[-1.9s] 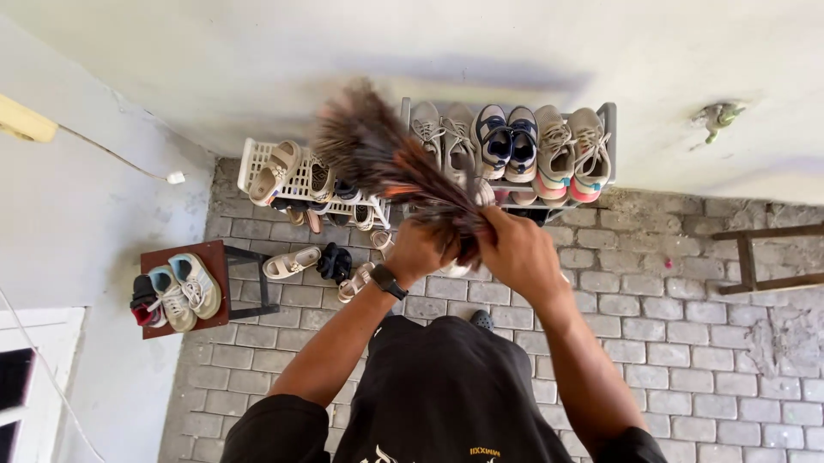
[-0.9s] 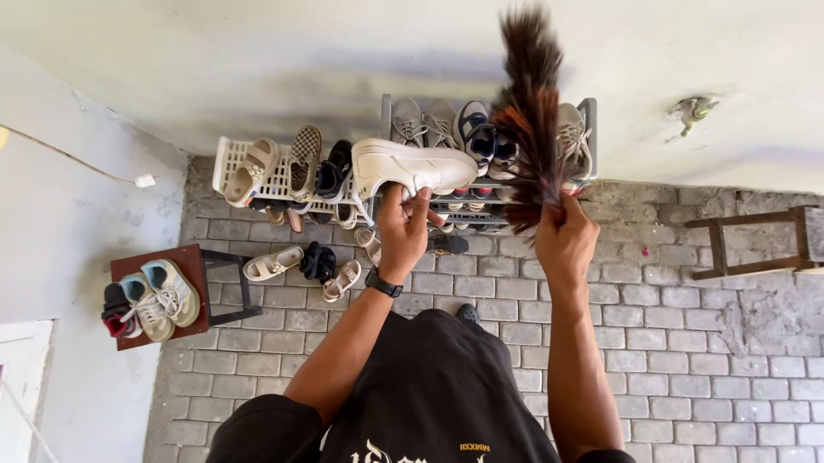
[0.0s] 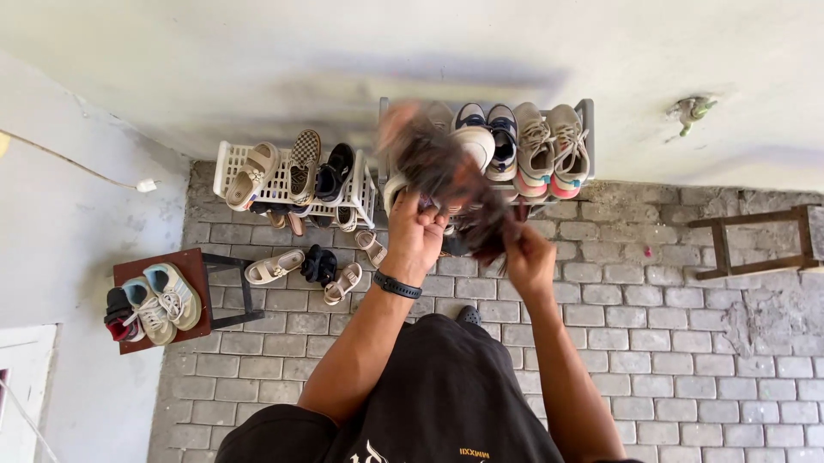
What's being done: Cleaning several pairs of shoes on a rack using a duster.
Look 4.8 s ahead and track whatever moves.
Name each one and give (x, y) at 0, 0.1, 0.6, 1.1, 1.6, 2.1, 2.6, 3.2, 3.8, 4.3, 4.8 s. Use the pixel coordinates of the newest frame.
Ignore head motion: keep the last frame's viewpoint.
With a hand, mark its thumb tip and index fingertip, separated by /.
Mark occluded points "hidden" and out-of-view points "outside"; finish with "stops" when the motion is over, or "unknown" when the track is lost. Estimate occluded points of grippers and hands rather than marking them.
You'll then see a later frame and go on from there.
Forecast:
brown feather duster: (453, 183) (550, 147) (479, 153) (421, 192) (418, 176) (442, 184) (430, 180) (518, 137) (552, 128) (509, 160) (523, 129)
white sneaker with strap: (438, 165) (439, 169) (421, 179) (440, 197) (454, 238) (431, 251) (413, 252) (464, 215) (461, 223) (434, 191) (443, 185)
left hand: (411, 177)/(416, 192) (407, 178)/(420, 188) (416, 189)/(419, 196) (422, 208)/(424, 214) (427, 213)/(435, 222) (442, 214)/(428, 225) (456, 231)/(438, 223) (448, 241)/(446, 229) (447, 248)/(453, 229) (428, 233)/(432, 215) (432, 244)/(425, 233)
right hand: (509, 231)/(508, 226) (528, 214)/(517, 226) (520, 219)/(516, 226) (490, 243)/(486, 237) (489, 228)/(488, 216) (502, 244)/(506, 246) (496, 234)/(493, 232) (490, 223)/(490, 223) (489, 243)/(484, 209) (523, 236)/(529, 252) (550, 216)/(543, 220)

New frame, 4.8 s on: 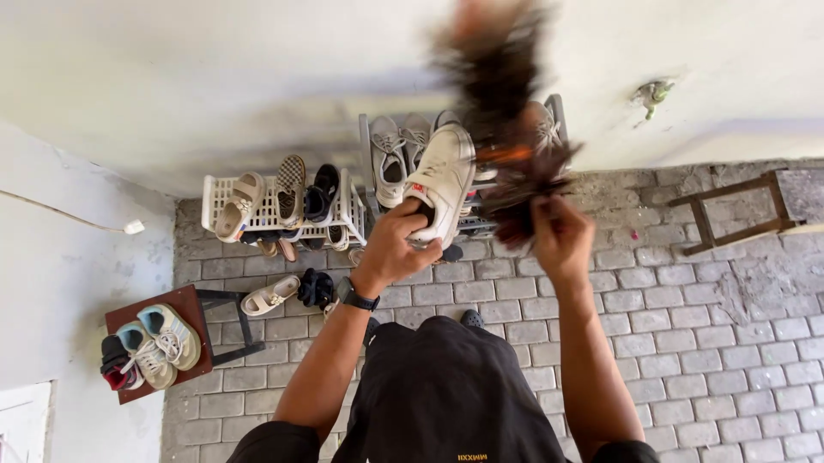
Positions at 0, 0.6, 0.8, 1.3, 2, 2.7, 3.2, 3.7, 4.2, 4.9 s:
brown feather duster: (509, 122) (568, 119) (470, 201) (549, 122) (482, 127) (481, 133) (482, 88) (402, 184) (503, 76) (513, 103)
white sneaker with strap: (439, 184) (443, 185) (443, 182) (455, 185) (435, 173) (424, 172) (385, 188) (375, 153) (418, 145) (422, 135)
left hand: (436, 243)/(427, 233) (429, 246)/(423, 240) (444, 231)/(436, 231) (448, 237)/(441, 234) (434, 215)/(430, 210) (422, 221)/(417, 216) (380, 224)/(373, 237) (385, 224)/(373, 210) (409, 209)/(407, 199) (423, 192)/(417, 179)
right hand: (545, 201)/(539, 207) (571, 196)/(569, 208) (541, 225)/(546, 232) (561, 190)/(555, 200) (523, 193)/(525, 202) (536, 193)/(532, 199) (518, 165)/(518, 164) (504, 185)/(500, 182) (543, 157)/(544, 165) (559, 186)/(559, 182)

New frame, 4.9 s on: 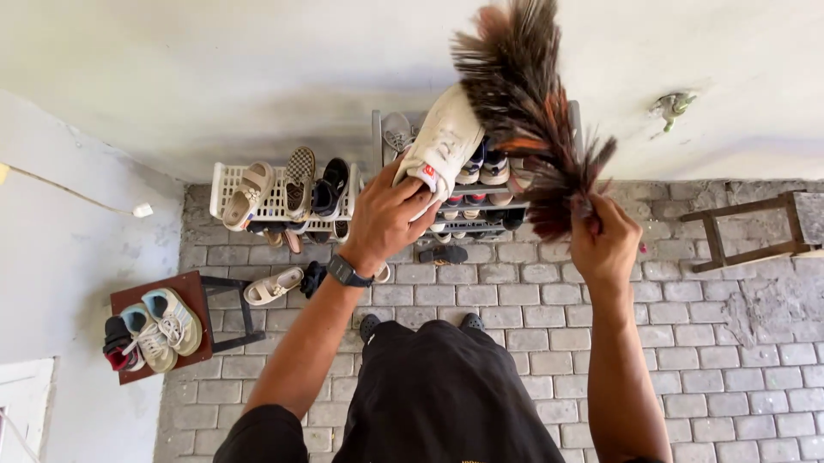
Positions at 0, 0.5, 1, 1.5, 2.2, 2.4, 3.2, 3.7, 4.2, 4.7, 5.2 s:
brown feather duster: (534, 118) (479, 159) (520, 129) (522, 120) (491, 148) (500, 145) (450, 185) (532, 117) (439, 175) (487, 120) (545, 114)
white sneaker with strap: (442, 148) (423, 161) (426, 146) (423, 147) (416, 156) (415, 157) (424, 155) (419, 165) (401, 191) (406, 161) (463, 228)
left hand: (439, 205)/(433, 192) (435, 204)/(430, 191) (431, 204)/(422, 192) (430, 204)/(420, 190) (426, 207)/(416, 195) (427, 208)/(416, 196) (430, 218)/(421, 211) (417, 210)/(419, 203) (407, 211)/(414, 202) (414, 222)/(405, 212) (438, 273)/(442, 264)
right hand: (577, 205)/(577, 201) (561, 209)/(563, 203) (566, 201)/(572, 197) (553, 199)/(556, 196) (548, 211)/(552, 210) (555, 215)/(558, 217) (546, 220)/(545, 218) (555, 196)/(554, 197) (522, 229)/(522, 219) (545, 195)/(538, 182) (535, 178)/(527, 183)

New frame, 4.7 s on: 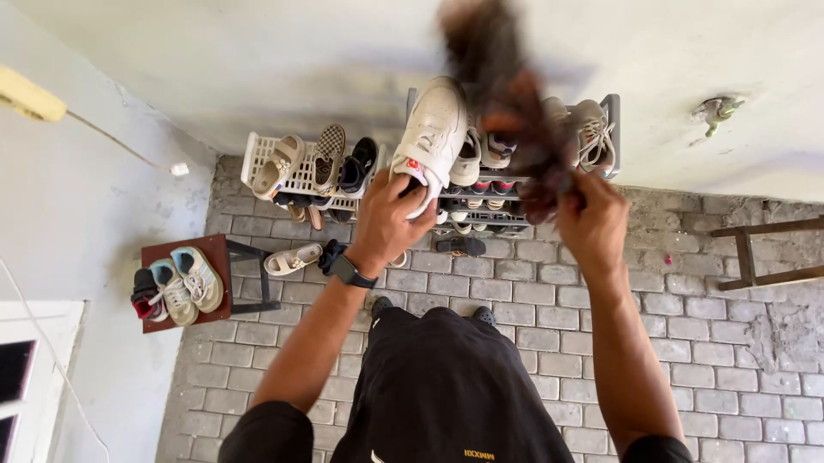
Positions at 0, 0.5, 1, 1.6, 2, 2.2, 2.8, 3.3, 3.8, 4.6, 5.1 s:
brown feather duster: (515, 109) (574, 109) (606, 118) (464, 215) (477, 195) (426, 167) (422, 169) (444, 144) (461, 109) (558, 81) (449, 134)
white sneaker with strap: (430, 141) (479, 216) (494, 206) hidden hidden hidden hidden hidden (455, 167) (396, 36) (382, 97)
left hand: (431, 203)/(423, 192) (449, 257)/(455, 248) (491, 245)/(481, 212) (460, 235)/(458, 233) (469, 215)/(474, 212) (466, 220)/(466, 224) (430, 201)/(435, 203) (446, 187)/(453, 190) (465, 152)/(469, 142) (384, 63)/(389, 49) (395, 124)/(396, 109)
right hand: (566, 190)/(560, 176) (557, 173)/(548, 178) (549, 204)/(552, 194) (554, 226)/(547, 215) (561, 223)/(555, 206) (507, 218)/(498, 191) (497, 236)/(485, 202) (518, 222)/(508, 188) (543, 191)/(534, 156) (584, 168)/(582, 156) (520, 191)/(519, 183)

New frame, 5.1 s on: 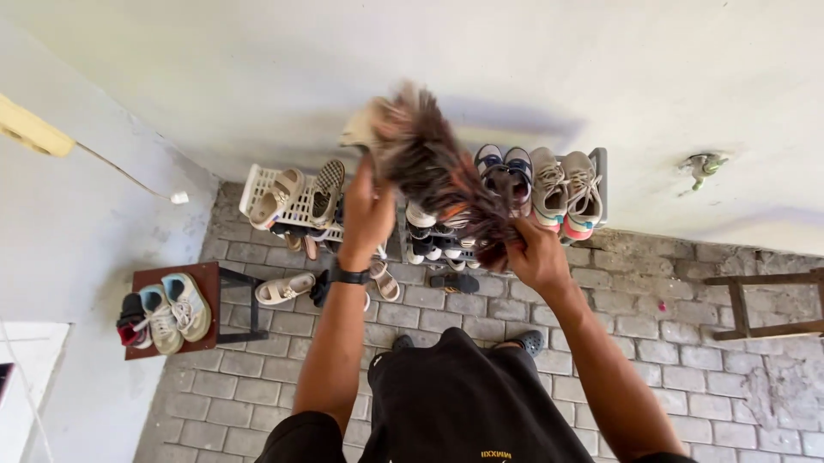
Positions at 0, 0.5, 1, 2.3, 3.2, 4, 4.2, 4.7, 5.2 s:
brown feather duster: (444, 177) (479, 151) (449, 201) (426, 192) (442, 183) (438, 183) (450, 186) (469, 201) (439, 218)
white sneaker with strap: (380, 141) (450, 199) hidden (412, 204) (391, 205) (420, 215) (416, 207) (422, 236) (457, 229)
left hand: (391, 169)/(393, 153) (457, 215)/(448, 214) (428, 209)/(424, 207) (422, 237)/(425, 236) (415, 225)/(417, 224) (450, 231)/(430, 234) (456, 228)/(442, 227) (445, 215)/(443, 211) (472, 246)/(468, 233)
right hand: (513, 236)/(511, 228) (508, 219)/(510, 217) (529, 241)/(524, 226) (505, 252)/(501, 240) (505, 234)/(503, 223) (502, 243)/(507, 240) (517, 252)/(518, 249) (541, 280)/(538, 274) (525, 275)/(521, 259)

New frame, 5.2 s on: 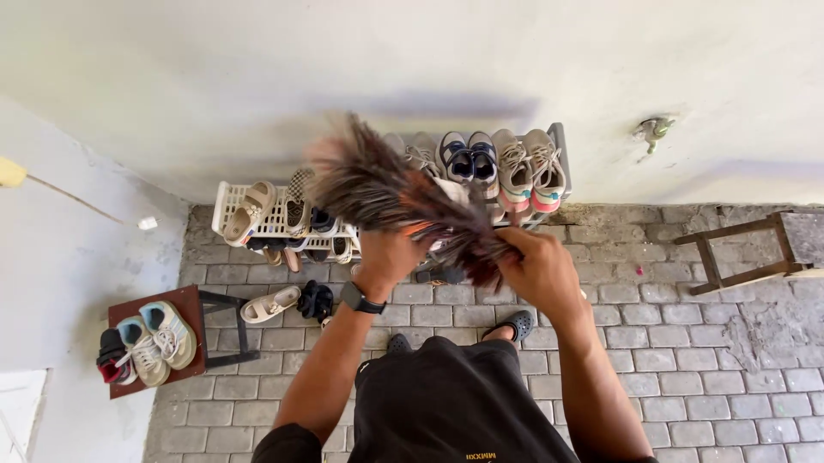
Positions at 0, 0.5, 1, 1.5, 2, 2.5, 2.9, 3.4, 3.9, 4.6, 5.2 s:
brown feather duster: (412, 203) (456, 144) (474, 133) (463, 174) (396, 221) (487, 172) (483, 172) (393, 222) (395, 195) (391, 217) (440, 195)
white sneaker with strap: (431, 212) (397, 200) (416, 223) (416, 211) (400, 203) (398, 199) (391, 205) hidden hidden (408, 250) (454, 241)
left hand: (448, 227)/(442, 215) (411, 211)/(387, 217) (421, 215)/(404, 225) (401, 215)/(401, 221) (385, 215)/(386, 215) (369, 222)/(400, 225) (367, 219)/(393, 233) (395, 235)/(407, 246) (424, 233)/(422, 250) (388, 228)/(396, 219) (455, 252)/(453, 229)
right hand: (502, 248)/(496, 232) (508, 219)/(509, 220) (508, 208)/(514, 219) (494, 250)/(482, 250) (473, 253)/(476, 247) (499, 238)/(494, 245) (498, 237)/(499, 250) (467, 256)/(465, 248) (471, 250)/(474, 246) (478, 251)/(472, 244) (515, 221)/(510, 214)

